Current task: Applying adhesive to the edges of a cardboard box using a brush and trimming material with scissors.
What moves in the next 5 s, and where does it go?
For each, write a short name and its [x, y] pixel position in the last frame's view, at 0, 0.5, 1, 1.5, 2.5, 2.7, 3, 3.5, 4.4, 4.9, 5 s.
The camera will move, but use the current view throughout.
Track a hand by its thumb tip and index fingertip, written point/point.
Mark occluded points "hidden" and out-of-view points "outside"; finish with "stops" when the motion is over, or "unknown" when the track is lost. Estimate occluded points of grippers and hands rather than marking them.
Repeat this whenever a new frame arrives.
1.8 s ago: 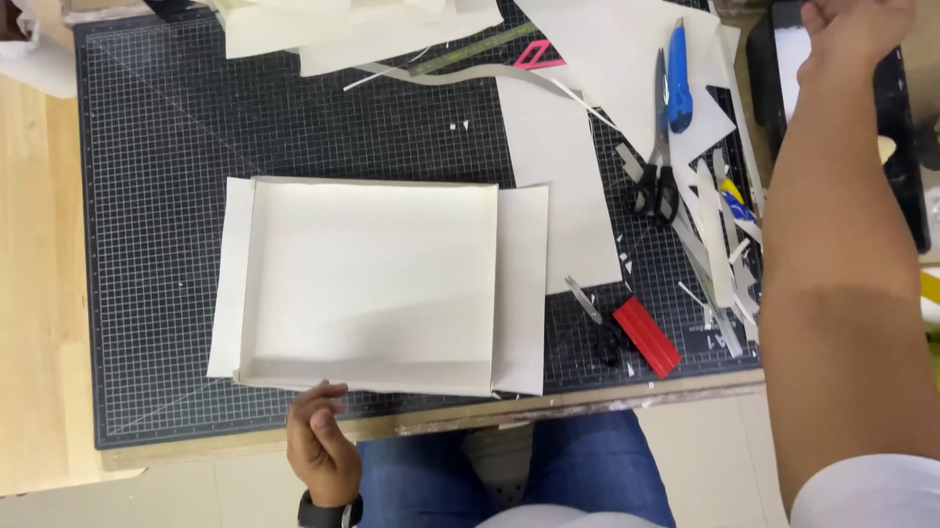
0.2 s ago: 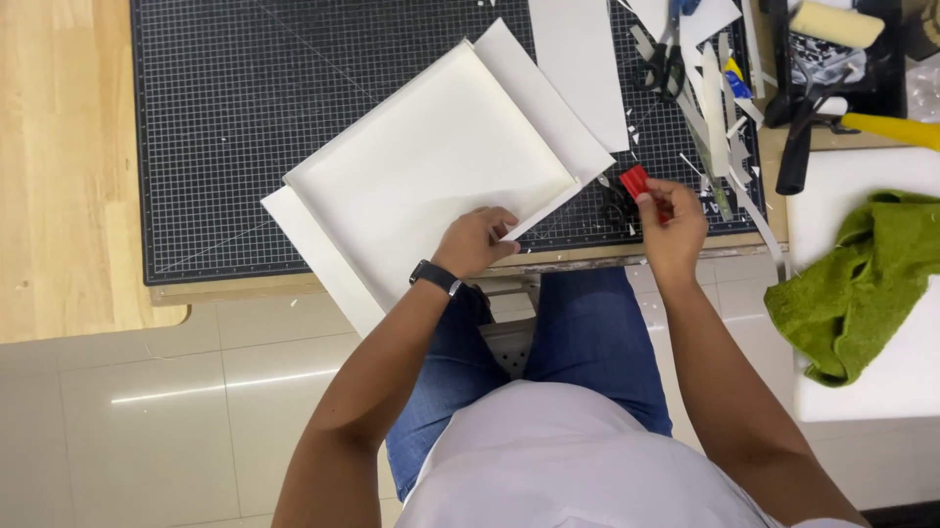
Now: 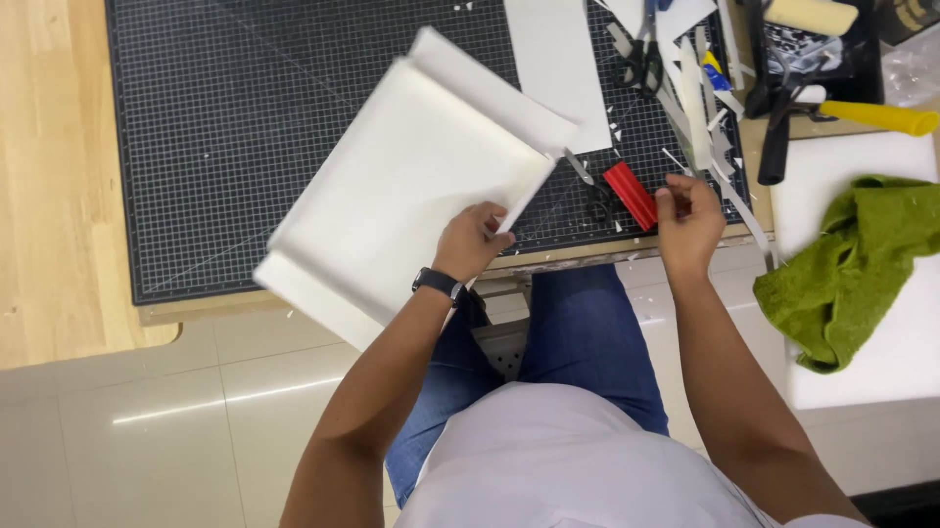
white cardboard box tray with paper flaps: [414, 194] [434, 229] [436, 233] [434, 232] [410, 195] [399, 180] [395, 159] [438, 211] [442, 220] [451, 218] [453, 220]
thin dark-handled glue brush: hidden hidden hidden hidden hidden hidden hidden hidden [856, 44] [873, 14] [891, 5]
left hand: [508, 237]/[503, 214] [526, 173]/[502, 151] [520, 170]/[502, 148] [525, 182]/[500, 151] [510, 260]/[527, 244] [498, 234]/[513, 210] [485, 215]/[497, 179] [511, 311]/[531, 291] [552, 317]/[546, 317] [557, 322]/[552, 315] [549, 303]/[548, 279]
right hand: [664, 190]/[667, 180] [812, 143]/[823, 105] [767, 121]/[775, 97] [774, 109]/[784, 95] [750, 170]/[763, 152] [741, 185]/[749, 172] [708, 191]/[711, 180] [788, 146]/[791, 136] [894, 17]/[886, 27] outside/[885, 1] outside

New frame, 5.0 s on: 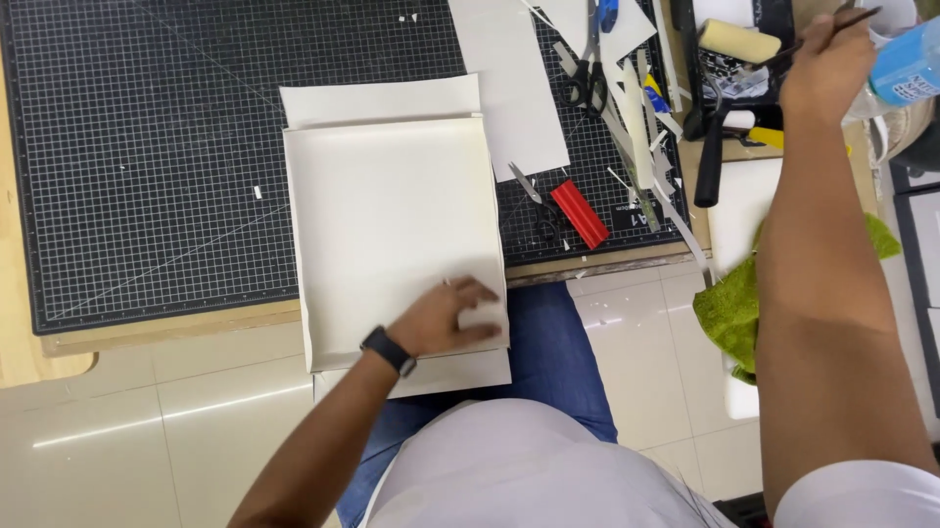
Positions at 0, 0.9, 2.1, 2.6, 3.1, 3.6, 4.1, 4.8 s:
thin dark-handled glue brush: [812, 40] [549, 150] [504, 146] [320, 151] [311, 142] [349, 135] [517, 231] [507, 226]
left hand: [497, 326]/[496, 301] [503, 137]/[466, 82] [423, 137]/[395, 98] [290, 160]/[251, 100] [292, 161]/[250, 99] [293, 163]/[249, 99] [287, 166]/[257, 97] [312, 129]/[293, 83]
right hand: [821, 14]/[810, 33] [545, 143]/[534, 144] [507, 150]/[501, 149] [310, 154]/[305, 154] [302, 142]/[298, 144] [342, 136]/[336, 135] [489, 253]/[501, 237] [481, 245]/[488, 233]

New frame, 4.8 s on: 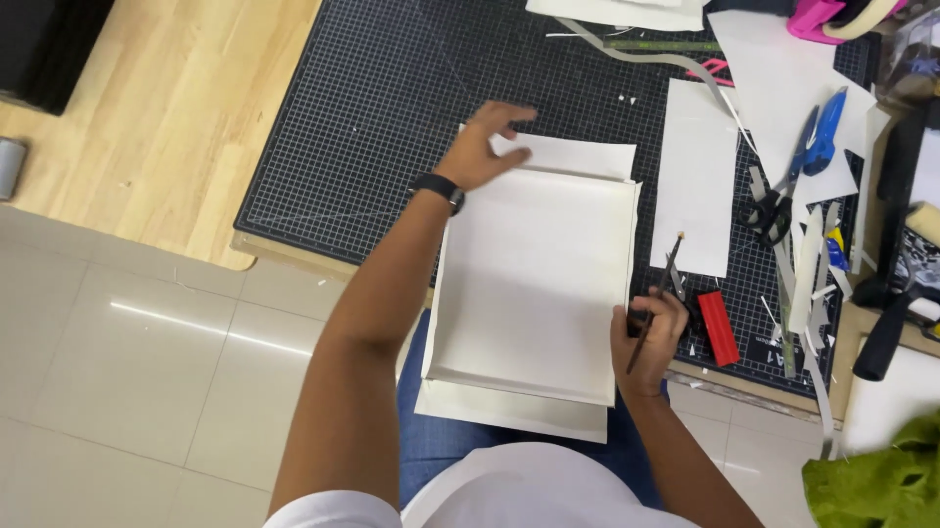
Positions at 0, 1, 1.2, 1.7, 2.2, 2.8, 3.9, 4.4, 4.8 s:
white cardboard box tray with paper flaps: [535, 285] [533, 281] [535, 281] [534, 280] [533, 277] [529, 279] [523, 279] [528, 275] [511, 245]
thin dark-handled glue brush: [655, 302] [657, 302] [657, 301] [660, 301] [658, 302] [655, 302] [764, 354] outside [934, 293]
left hand: [526, 155]/[532, 115] [606, 187]/[612, 181] [606, 187]/[616, 178] [608, 186]/[618, 178] [626, 176]/[611, 178] [629, 181]/[628, 169] [557, 174]/[571, 152] [553, 166]/[540, 149] [609, 151]/[588, 166]
right hand: [619, 309]/[635, 301] [626, 304]/[644, 299] [627, 303]/[644, 299] [625, 304]/[644, 301] [631, 303]/[646, 299] [626, 306]/[643, 297] [769, 329]/[763, 315] [938, 311]/outside outside

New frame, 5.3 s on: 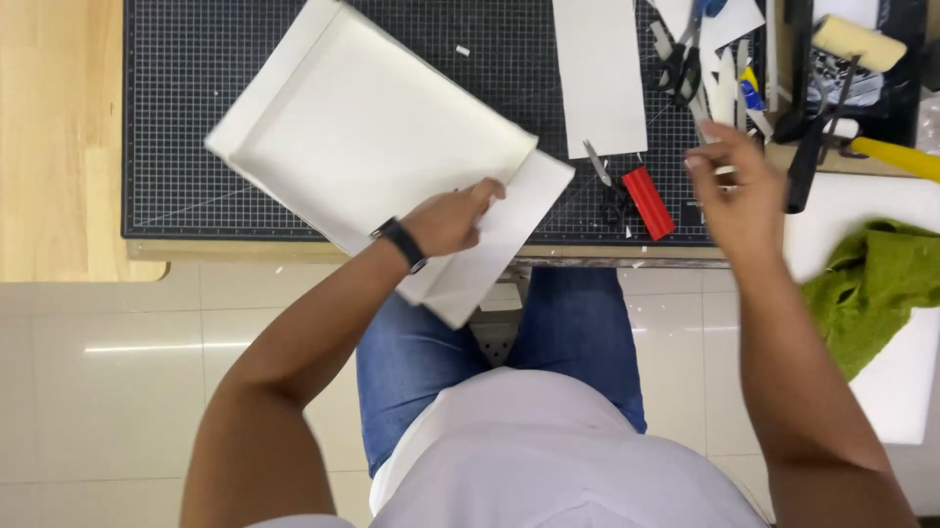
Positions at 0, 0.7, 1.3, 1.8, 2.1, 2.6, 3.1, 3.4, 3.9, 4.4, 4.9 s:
white cardboard box tray with paper flaps: [385, 151] [351, 166] [357, 162] [357, 162] [358, 163] [359, 162] [433, 227] stops
left hand: [474, 232]/[496, 198] [494, 222]/[478, 201] [488, 233]/[471, 207] [489, 236]/[481, 237] [487, 236]/[481, 236] [491, 238]/[483, 238] [524, 347]/[520, 339] [512, 280]/[509, 261] [493, 38]/[486, 30] [496, 28]/[499, 10] [498, 120]/[504, 50]
right hand: [692, 162]/[703, 133] [481, 186]/[476, 169] [471, 200]/[475, 181] [479, 197]/[483, 180] [483, 196]/[486, 179] [478, 200]/[481, 183] [528, 257]/[541, 238] [672, 209]/[686, 192] [747, 213]/[766, 192] [839, 181]/[860, 164] [858, 142]/[829, 109]

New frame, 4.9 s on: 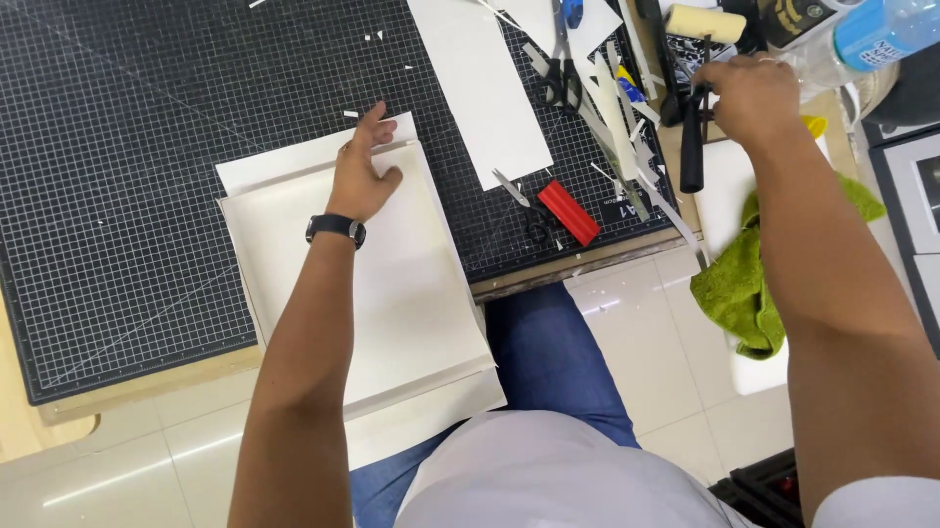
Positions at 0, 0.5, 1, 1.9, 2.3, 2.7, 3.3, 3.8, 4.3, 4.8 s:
thin dark-handled glue brush: [705, 85] [765, 26] [763, 34] [466, 167] [462, 165] [466, 186] [467, 217] stops
left hand: [396, 168]/[379, 103] [433, 179]/[393, 109] [439, 174]/[393, 106] [437, 178]/[372, 100] [436, 178]/[375, 102] [424, 177]/[375, 103] [396, 137]/[385, 87] [411, 145]/[410, 149] [409, 154]/[411, 145] [401, 160]/[404, 125]
right hand: [729, 104]/[697, 79] [769, 29]/[778, 20] [751, 32]/[752, 37] [447, 166]/[444, 161] [446, 166]/[442, 160] [455, 196]/[448, 185] [446, 235]/[448, 215] stops

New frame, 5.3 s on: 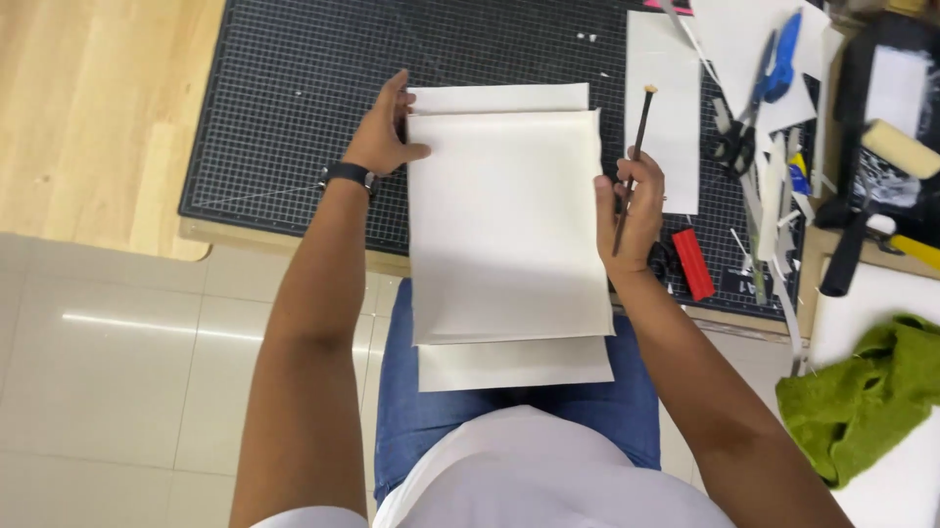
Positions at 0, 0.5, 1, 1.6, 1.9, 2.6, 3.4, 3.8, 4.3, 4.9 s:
white cardboard box tray with paper flaps: [508, 230] [501, 230] [501, 229] [498, 226] [494, 226] [503, 224] [504, 227] [506, 227] [513, 232] [538, 239]
thin dark-handled glue brush: [632, 172] [459, 168] [444, 161] [460, 156] [474, 188] [482, 183] [500, 176] [507, 175] outside [927, 226]
left hand: [429, 150]/[402, 69] [414, 138]/[378, 78] [415, 138]/[377, 76] [412, 138]/[378, 75] [411, 141]/[396, 65] [409, 120]/[439, 65] [415, 102]/[476, 66] [420, 114]/[483, 82] [450, 129]/[478, 66] [727, 309]/[750, 256]
right hand: [598, 182]/[612, 167] [454, 170]/[445, 159] [441, 161]/[429, 152] [454, 164]/[443, 156] [448, 212]/[463, 204] [453, 205]/[470, 197] [463, 200]/[483, 189] [471, 202]/[489, 188] outside outside

